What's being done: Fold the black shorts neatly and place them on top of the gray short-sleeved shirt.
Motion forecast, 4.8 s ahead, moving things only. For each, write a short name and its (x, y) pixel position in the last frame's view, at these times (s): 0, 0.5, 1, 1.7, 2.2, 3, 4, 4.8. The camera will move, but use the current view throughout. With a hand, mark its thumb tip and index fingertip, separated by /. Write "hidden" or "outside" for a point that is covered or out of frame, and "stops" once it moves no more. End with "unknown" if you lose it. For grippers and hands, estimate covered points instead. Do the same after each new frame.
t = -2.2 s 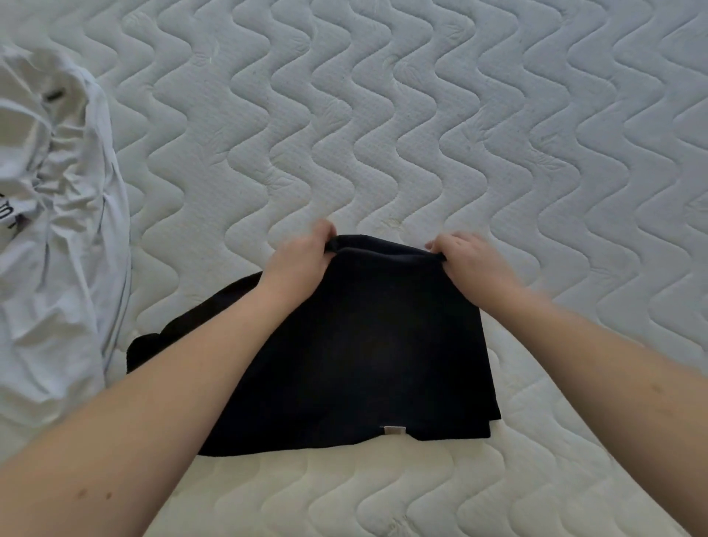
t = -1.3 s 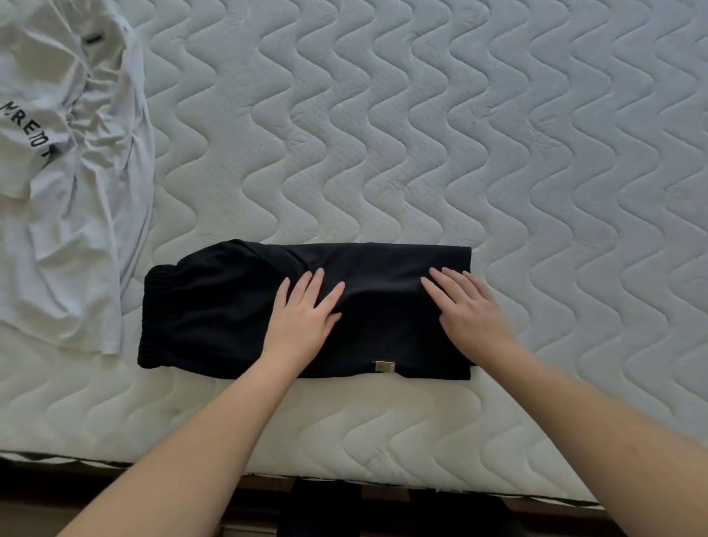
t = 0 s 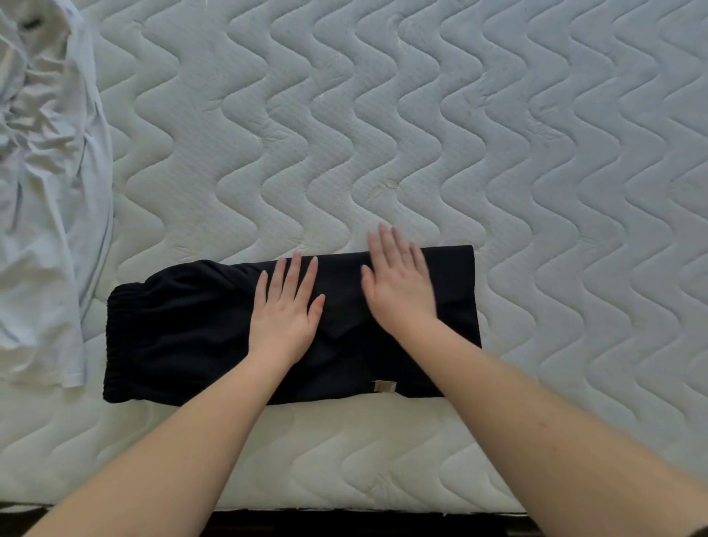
black shorts: (293, 329) (293, 329) (299, 328) (380, 323) (381, 325) (285, 337) (272, 325) (282, 332)
left hand: (318, 296)/(307, 261) (252, 293)/(233, 255) (348, 349)/(341, 308) (427, 346)/(428, 304) (420, 331)/(421, 307) (200, 267)/(269, 264) (210, 286)/(196, 265) (229, 304)/(229, 279)
right hand: (366, 264)/(375, 227) (411, 295)/(428, 257) (449, 286)/(462, 292) (535, 303)/(537, 282) (531, 292)/(514, 262) (266, 283)/(253, 259) (295, 272)/(290, 257) (344, 296)/(346, 274)

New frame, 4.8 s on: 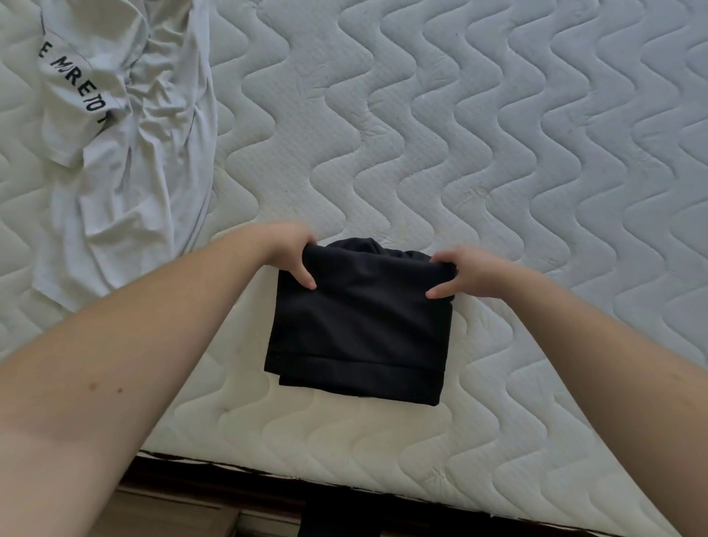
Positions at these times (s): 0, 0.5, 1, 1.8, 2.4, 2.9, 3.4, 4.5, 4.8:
black shorts: (362, 321) (405, 241) (451, 250) (437, 271) (436, 272) (430, 265) (431, 273) (510, 321) outside
left hand: (316, 288)/(314, 263) (330, 232)/(334, 205) (355, 297)/(380, 268) (382, 261)/(355, 250) (368, 257)/(343, 235) (418, 260)/(405, 222) (388, 255)/(374, 220) (457, 307)/(434, 280) (675, 519)/(597, 398)
right hand: (426, 295)/(426, 274) (503, 229)/(504, 216) (529, 317)/(535, 275) (456, 307)/(457, 309) (472, 317)/(471, 341) (440, 242)/(448, 205) (480, 238)/(502, 202) (577, 316)/(601, 280) outside

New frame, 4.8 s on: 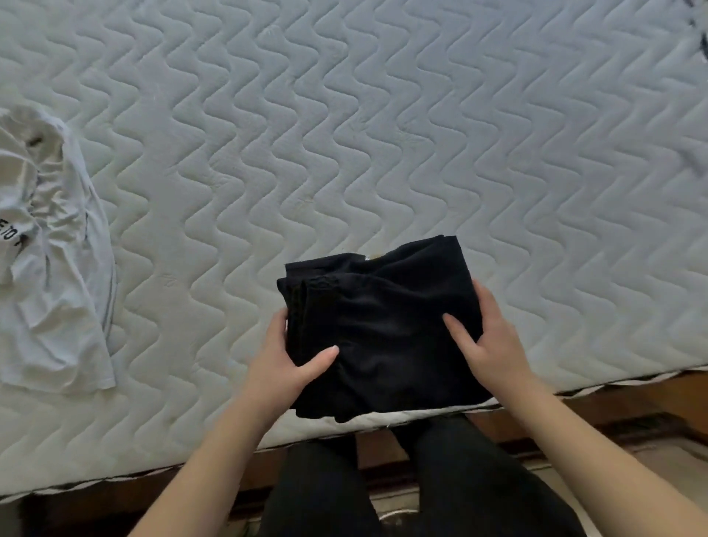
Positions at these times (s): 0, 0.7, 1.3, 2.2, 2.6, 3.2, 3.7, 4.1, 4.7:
black shorts: (382, 330) outside outside outside outside outside outside outside outside
left hand: (338, 349)/(309, 304) (447, 498)/(470, 406) outside outside outside outside outside outside outside
right hand: (446, 315)/(461, 278) outside outside outside outside outside outside outside outside

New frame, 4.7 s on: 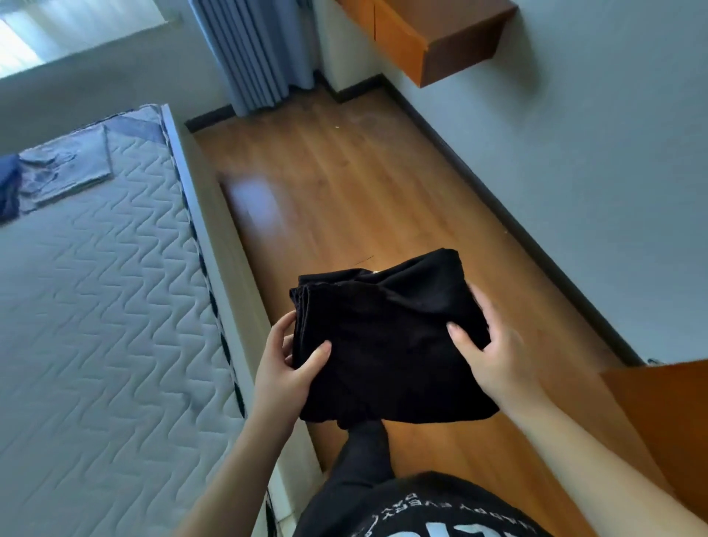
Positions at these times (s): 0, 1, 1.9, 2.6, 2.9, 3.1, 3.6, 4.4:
black shorts: (389, 343) (304, 84) (175, 11) outside outside outside outside outside
left hand: (330, 344)/(304, 310) (263, 84)/(241, 76) (141, 13)/(123, 8) outside outside outside outside outside
right hand: (449, 324)/(463, 280) (336, 66)/(337, 39) outside outside outside outside outside outside

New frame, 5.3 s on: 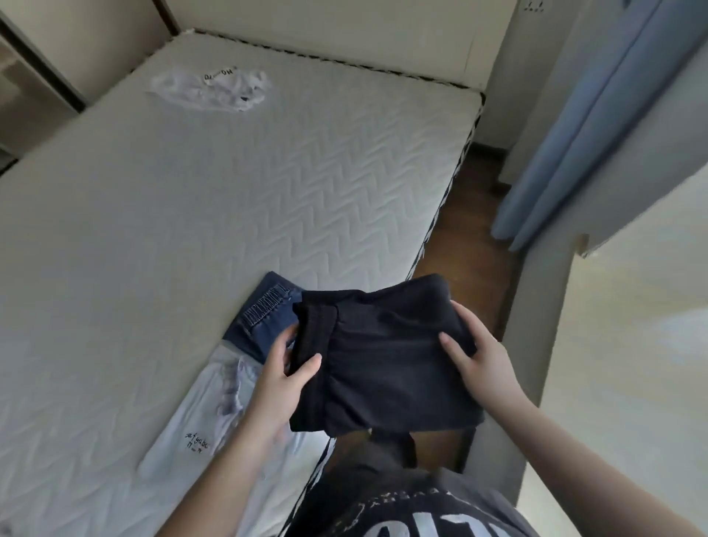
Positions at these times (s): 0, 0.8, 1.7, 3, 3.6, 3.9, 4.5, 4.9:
black shorts: (384, 358) (290, 254) (290, 311) (286, 320) stops
left hand: (322, 355)/(304, 323) (261, 289)/(230, 288) (319, 329)/(306, 352) (297, 350)/(284, 367) (305, 338)/(289, 362) (301, 338)/(283, 362) (333, 307)/(310, 321) (355, 317)/(327, 324)
right hand: (441, 336)/(447, 302) (305, 211)/(291, 194) (261, 287)/(247, 289) (256, 311)/(241, 311) (273, 338)/(250, 346) (257, 328)/(236, 336) (303, 305)/(284, 309) (301, 285)/(279, 287)

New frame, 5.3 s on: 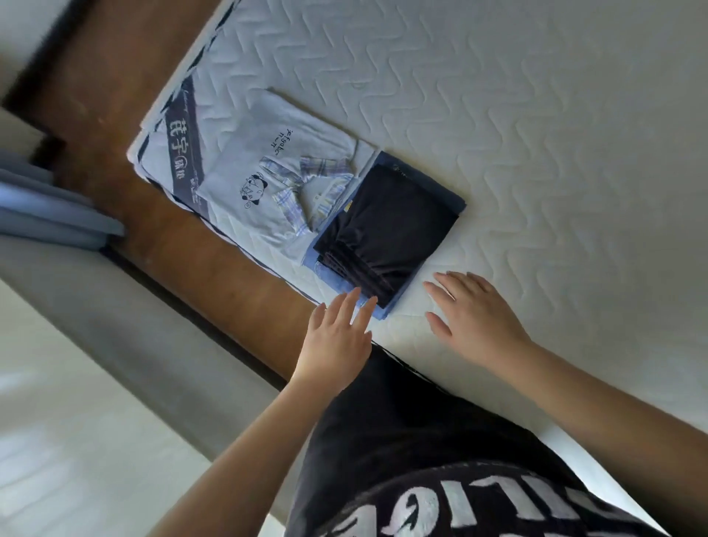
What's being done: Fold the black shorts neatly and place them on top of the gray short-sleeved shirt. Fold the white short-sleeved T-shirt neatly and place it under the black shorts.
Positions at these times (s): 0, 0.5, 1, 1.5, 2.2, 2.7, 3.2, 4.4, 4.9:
left hand: (368, 333)/(369, 297) (282, 411)/(270, 370) (86, 432)/(73, 396) outside outside outside outside outside outside
right hand: (437, 316)/(437, 286) (373, 343)/(382, 330) (174, 366)/(185, 338) outside/(18, 324) outside outside outside outside outside

